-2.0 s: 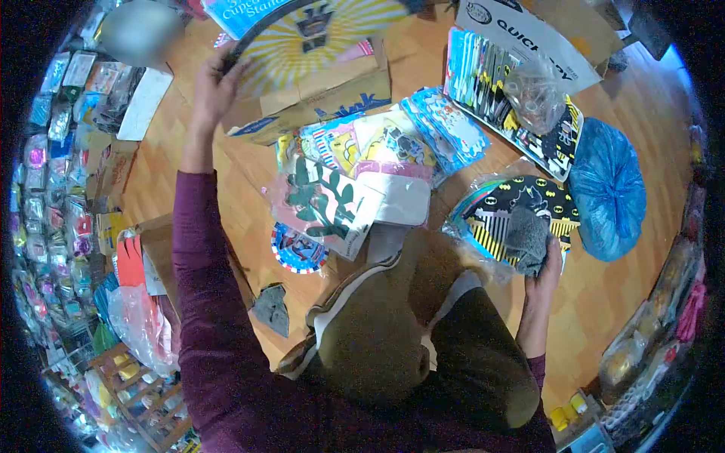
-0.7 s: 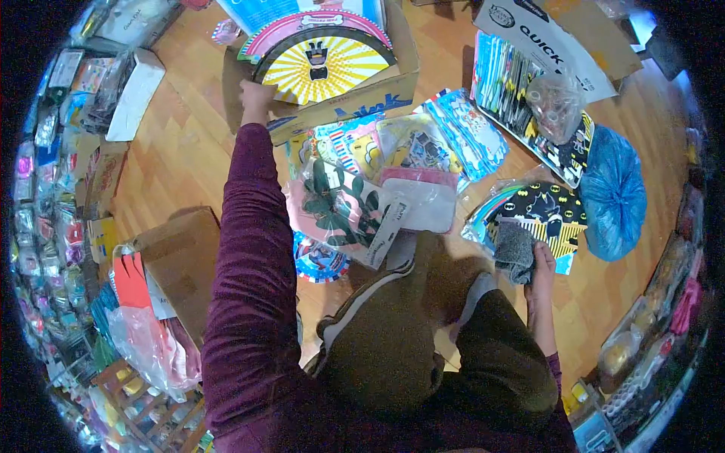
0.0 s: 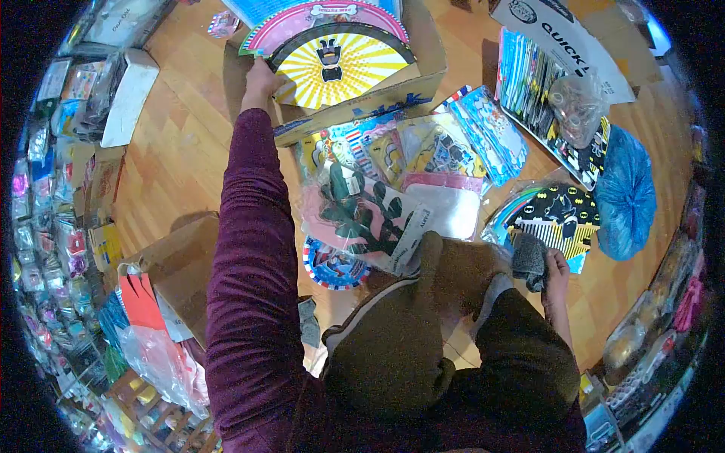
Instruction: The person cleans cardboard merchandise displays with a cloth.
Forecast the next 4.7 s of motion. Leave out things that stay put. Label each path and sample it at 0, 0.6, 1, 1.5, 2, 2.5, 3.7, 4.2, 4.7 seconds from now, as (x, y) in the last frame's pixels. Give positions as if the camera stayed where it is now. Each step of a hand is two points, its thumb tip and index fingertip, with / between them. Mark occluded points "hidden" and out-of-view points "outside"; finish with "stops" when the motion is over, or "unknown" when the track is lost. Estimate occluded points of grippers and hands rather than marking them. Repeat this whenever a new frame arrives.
gray cleaning cloth: (528, 260) (528, 264) (530, 269) (528, 271) (585, 287) (562, 227) (599, 261) (590, 243) (585, 245)
yellow sunburst cardboard panel: (335, 67) (335, 52) (340, 41) (331, 39) (337, 42) stops
black Batman cardboard panel: (555, 221) (555, 221) (555, 221) (555, 221) (555, 221) (563, 222) (551, 241) (546, 237) (546, 236)
left hand: (286, 78)/(262, 59) (278, 59)/(272, 49) (284, 39)/(283, 25) (324, 53)/(308, 36) (469, 146)/(467, 131) (508, 243)/(533, 234) (495, 247)/(512, 243) (498, 251)/(510, 245) (491, 245)/(509, 245)
right hand: (549, 252)/(544, 253) (546, 258)/(543, 259) (548, 266)/(546, 266) (544, 267)/(543, 267) (595, 290)/(596, 285) (532, 248)/(547, 231) (591, 261)/(600, 256) (572, 255)/(577, 248) (590, 236)/(597, 233)

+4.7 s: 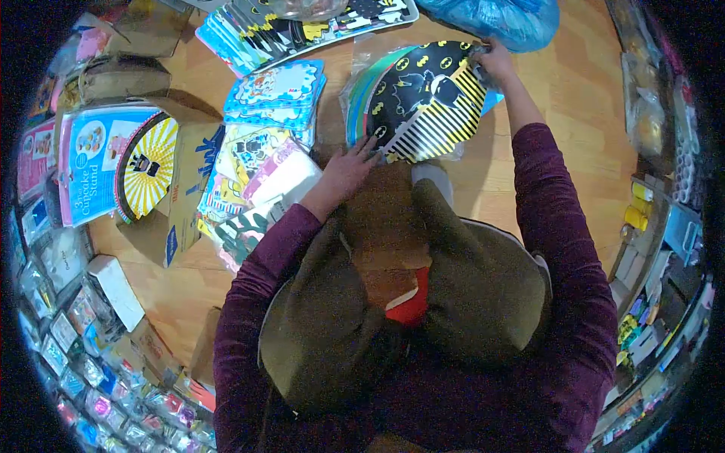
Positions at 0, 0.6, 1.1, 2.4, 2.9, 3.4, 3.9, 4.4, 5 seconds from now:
gray cleaning cloth: (481, 66) (635, 131) (383, 175) (473, 75) (489, 85) (458, 84) (457, 89) (397, 114) (388, 110)
black Batman cardboard panel: (428, 100) (565, 43) (406, 100) (365, 118) (261, 157) stops
black Batman cardboard panel: hidden (453, 101) (453, 101) (453, 101) (453, 101) (431, 108) stops
left hand: (361, 169)/(379, 151) (376, 139)/(388, 122) (368, 158)/(374, 159) (302, 179)/(301, 167) (217, 230)/(210, 224) (382, 160)/(378, 157) (395, 161)/(390, 168) (374, 153)/(366, 153) (368, 156)/(367, 157)
right hand: (475, 53)/(482, 42) (626, 124)/(636, 101) (387, 191)/(370, 169) (470, 83)/(468, 69) (490, 87)/(496, 77) (436, 111)/(436, 87) (436, 114)/(437, 90) (397, 151)/(382, 135) (393, 136)/(375, 123)

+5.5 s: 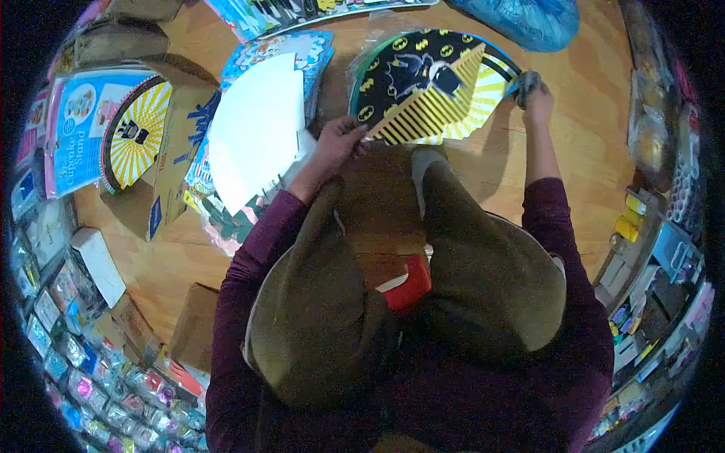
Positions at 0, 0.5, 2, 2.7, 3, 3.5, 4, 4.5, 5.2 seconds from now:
gray cleaning cloth: (527, 86) (551, 95) (396, 92) (493, 61) (514, 71) (465, 70) (464, 75) (457, 78) (513, 81)
black Batman cardboard panel: (421, 87) (471, 68) (429, 106) (414, 94) (294, 94) (258, 127) stops
yellow sunburst cardboard panel: (485, 96) (485, 96) (485, 96) (485, 96) (485, 96) (485, 96) (430, 98) (433, 102) (429, 104)
left hand: (365, 129)/(367, 131) (381, 119)/(385, 116) (360, 139)/(360, 130) (350, 130)/(351, 111) (223, 175)/(216, 161) (235, 148)/(230, 134) (376, 137)/(362, 124) (383, 138)/(371, 133) (370, 139)/(367, 146)
right hand: (531, 79)/(526, 77) (554, 58)/(543, 48) (401, 130)/(386, 111) (505, 77)/(508, 64) (520, 78)/(521, 69) (471, 83)/(477, 66) (449, 102)/(451, 79) (452, 104)/(450, 79) (502, 98)/(507, 83)

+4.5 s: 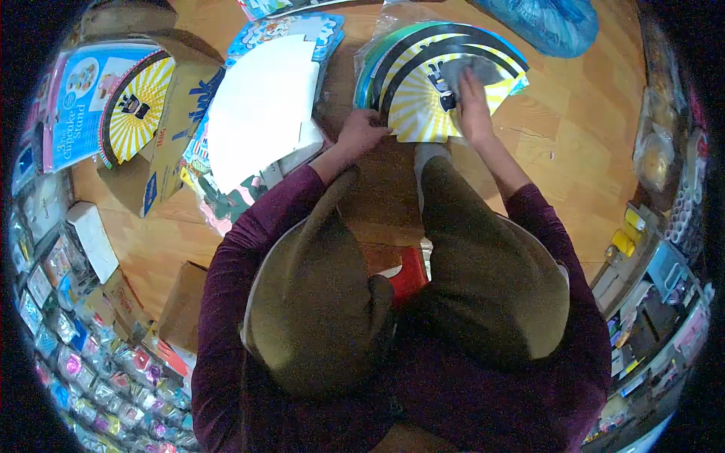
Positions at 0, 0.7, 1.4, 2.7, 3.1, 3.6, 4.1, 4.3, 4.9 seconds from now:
gray cleaning cloth: (469, 74) (524, 83) (508, 68) (565, 114) (404, 113) (476, 71) (358, 105) (457, 61) (499, 65)
yellow sunburst cardboard panel: (442, 95) (437, 97) (441, 94) (523, 32) (431, 87) (419, 98) (428, 87) (412, 98) (274, 103)
left hand: (388, 127)/(376, 121) (374, 126)/(371, 134) (380, 127)/(380, 127) (371, 78)/(402, 84) (375, 111)/(384, 113) (371, 119)/(376, 124) (369, 115)/(376, 114) (365, 117)/(373, 120) (218, 159)/(222, 150)
right hand: (462, 99)/(461, 73) (512, 98)/(519, 84) (498, 91)/(501, 75) (549, 111)/(563, 96) (420, 141)/(410, 121) (468, 100)/(479, 76) (404, 128)/(388, 102) (467, 96)/(461, 74) (508, 83)/(509, 77)

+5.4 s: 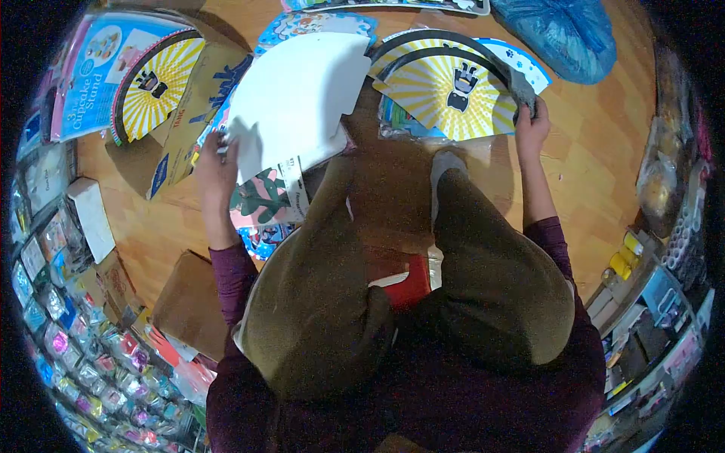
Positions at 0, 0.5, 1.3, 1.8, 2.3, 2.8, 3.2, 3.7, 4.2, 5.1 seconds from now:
gray cleaning cloth: (522, 93) (483, 78) (414, 95) (539, 108) (574, 115) (438, 95) (420, 95) (553, 104) (421, 80) (459, 104)
yellow sunburst cardboard panel: (457, 94) (456, 99) (461, 101) (463, 104) (499, 81) (472, 86) (456, 91) (359, 57) (293, 97) (293, 97)
yellow sunburst cardboard panel: (419, 49) (419, 49) (419, 49) (419, 49) (419, 49) (419, 49) (419, 49) (419, 49) (457, 72) (486, 90)
left hand: (237, 141)/(227, 135) (406, 104)/(394, 81) (397, 105)/(397, 103) (404, 119)/(405, 115) (410, 104)/(408, 90) (409, 119)/(413, 107) (391, 124)/(396, 121) (286, 117)/(291, 100) (229, 165)/(216, 160) (411, 99)/(399, 87)
right hand: (524, 106)/(530, 96) (485, 117)/(483, 90) (425, 135)/(424, 106) (530, 118)/(534, 113) (583, 106)/(572, 89) (466, 132)/(454, 105) (442, 130)/(431, 100) (555, 115)/(555, 111) (454, 116)/(442, 87) (489, 135)/(475, 112)

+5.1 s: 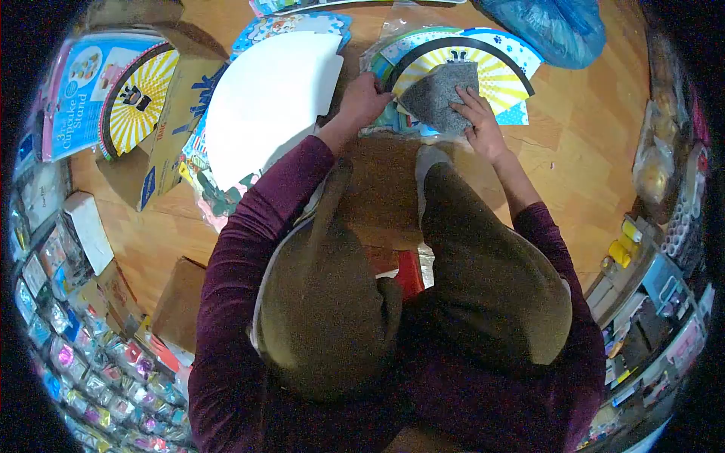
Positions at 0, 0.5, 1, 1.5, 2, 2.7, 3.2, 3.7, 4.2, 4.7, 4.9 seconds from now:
gray cleaning cloth: (439, 96) (398, 90) (524, 87) (446, 73) (569, 111) (398, 102) (506, 65) (382, 103) (545, 86) (420, 98) (417, 140)
yellow sunburst cardboard panel: (458, 79) (452, 100) (449, 104) (439, 100) (480, 81) (445, 91) (429, 96) (438, 90) (446, 101) (499, 174) (462, 183)
left hand: (389, 95)/(377, 83) (382, 110)/(380, 100) (382, 113)/(379, 102) (377, 112)/(376, 102) (382, 103)/(381, 87) (383, 113)/(390, 121) (376, 122)/(377, 129) (377, 124)/(381, 117) (372, 125)/(381, 118) (410, 149)/(421, 135) (398, 157)/(416, 142)
right hand: (472, 126)/(456, 104) (402, 135)/(396, 100) (500, 103)/(517, 85) (450, 111)/(450, 80) (584, 105)/(573, 91) (414, 151)/(404, 112) (494, 95)/(502, 72) (400, 140)/(392, 105) (552, 93)/(551, 87) (464, 146)/(448, 101) (454, 152)/(454, 131)

